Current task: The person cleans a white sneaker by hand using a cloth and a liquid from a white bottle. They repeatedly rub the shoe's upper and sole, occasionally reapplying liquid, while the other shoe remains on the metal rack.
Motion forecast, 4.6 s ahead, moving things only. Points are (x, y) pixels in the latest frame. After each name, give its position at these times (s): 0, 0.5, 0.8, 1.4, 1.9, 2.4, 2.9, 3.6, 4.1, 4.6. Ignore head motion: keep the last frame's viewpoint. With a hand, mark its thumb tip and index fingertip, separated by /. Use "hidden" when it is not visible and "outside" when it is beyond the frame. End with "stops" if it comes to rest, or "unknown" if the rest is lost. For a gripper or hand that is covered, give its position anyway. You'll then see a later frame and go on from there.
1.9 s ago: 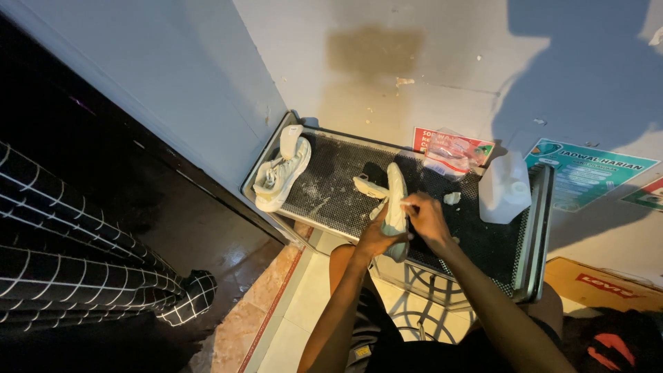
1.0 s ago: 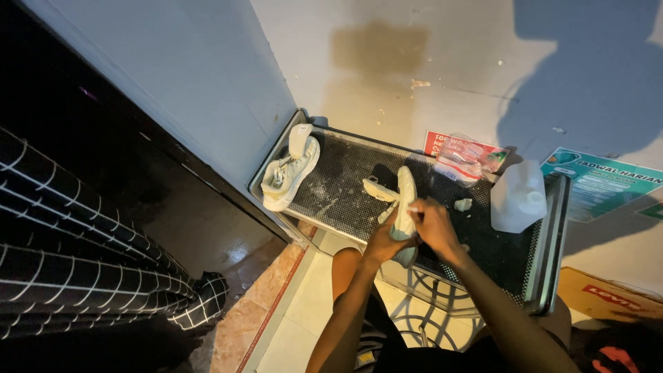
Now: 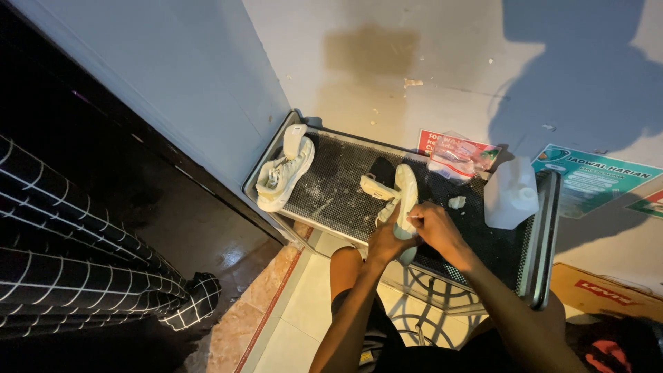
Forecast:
small white cloth wad: (411, 217) (413, 204) (415, 202) (417, 201) (414, 207) (418, 199) (416, 206) (428, 194) (421, 215) (417, 215)
right hand: (411, 218)/(412, 222) (414, 208)/(416, 213) (417, 204)/(416, 207) (420, 205)/(421, 208) (418, 210)/(420, 215) (419, 200)/(421, 206) (414, 204)/(419, 212) (425, 194)/(429, 191) (417, 217)/(415, 217) (416, 217)/(411, 216)

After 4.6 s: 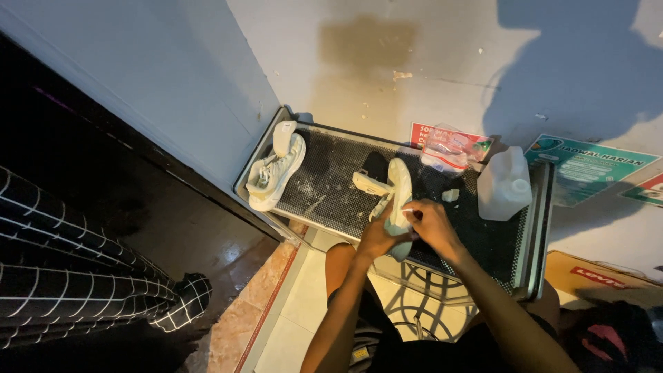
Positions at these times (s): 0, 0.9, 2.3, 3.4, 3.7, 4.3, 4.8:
left hand: (420, 236)/(399, 196) (396, 216)/(392, 197) stops
right hand: (406, 212)/(401, 211) (408, 227)/(403, 232) (406, 223)/(400, 227) stops

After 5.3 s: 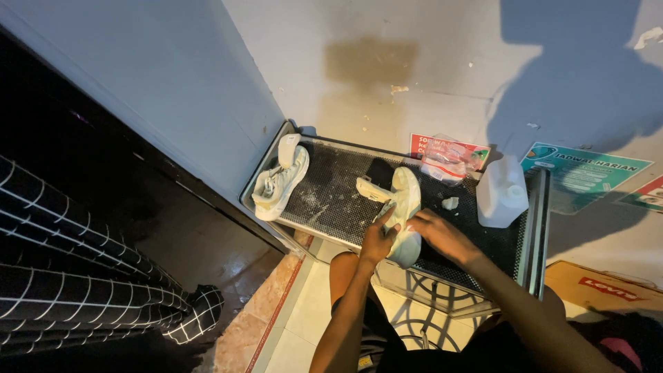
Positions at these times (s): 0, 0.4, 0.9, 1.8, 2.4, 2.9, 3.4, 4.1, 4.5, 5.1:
small white cloth wad: (409, 225) (413, 222) (413, 221) (424, 209) (409, 212) (409, 210) (407, 210) (408, 215) (412, 207) (413, 208)
left hand: (399, 225)/(394, 203) (402, 224)/(397, 204) (398, 225)/(394, 207) (424, 241)/(393, 204) stops
right hand: (415, 230)/(409, 233) (412, 231)/(408, 236) (418, 225)/(414, 229) (426, 210)/(423, 203) (412, 216)/(406, 215) (407, 209)/(407, 210) (409, 212)/(406, 212) (406, 218)/(407, 218) (410, 209)/(409, 210) (412, 213)/(411, 211)

